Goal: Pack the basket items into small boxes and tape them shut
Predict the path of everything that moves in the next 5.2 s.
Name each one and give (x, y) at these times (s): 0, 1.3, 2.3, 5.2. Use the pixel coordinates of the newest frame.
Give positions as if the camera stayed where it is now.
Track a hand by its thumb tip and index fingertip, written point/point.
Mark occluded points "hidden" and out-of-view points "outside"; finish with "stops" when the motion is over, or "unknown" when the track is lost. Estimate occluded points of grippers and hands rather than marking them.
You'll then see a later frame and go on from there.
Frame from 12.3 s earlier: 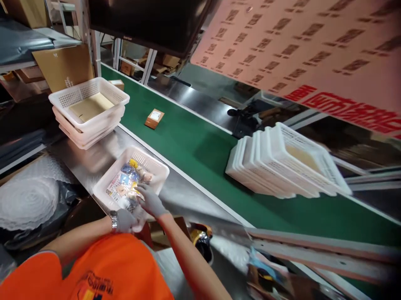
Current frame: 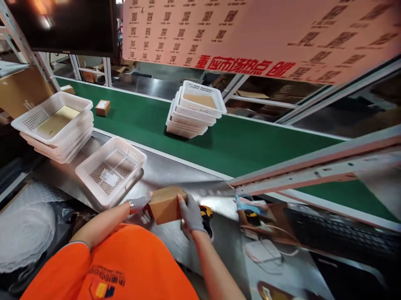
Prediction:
white shipping label: (110, 177) (145, 199) (161, 194) (222, 283)

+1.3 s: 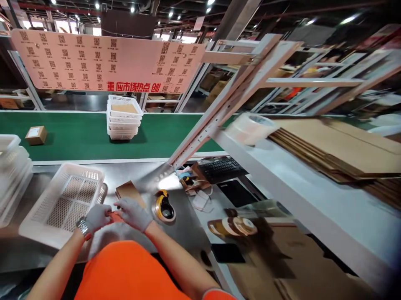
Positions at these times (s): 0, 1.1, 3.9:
white shipping label: (115, 216) (127, 202) (189, 252)
right hand: (116, 212)/(114, 205) (142, 215)/(138, 219) (186, 264)/(174, 256)

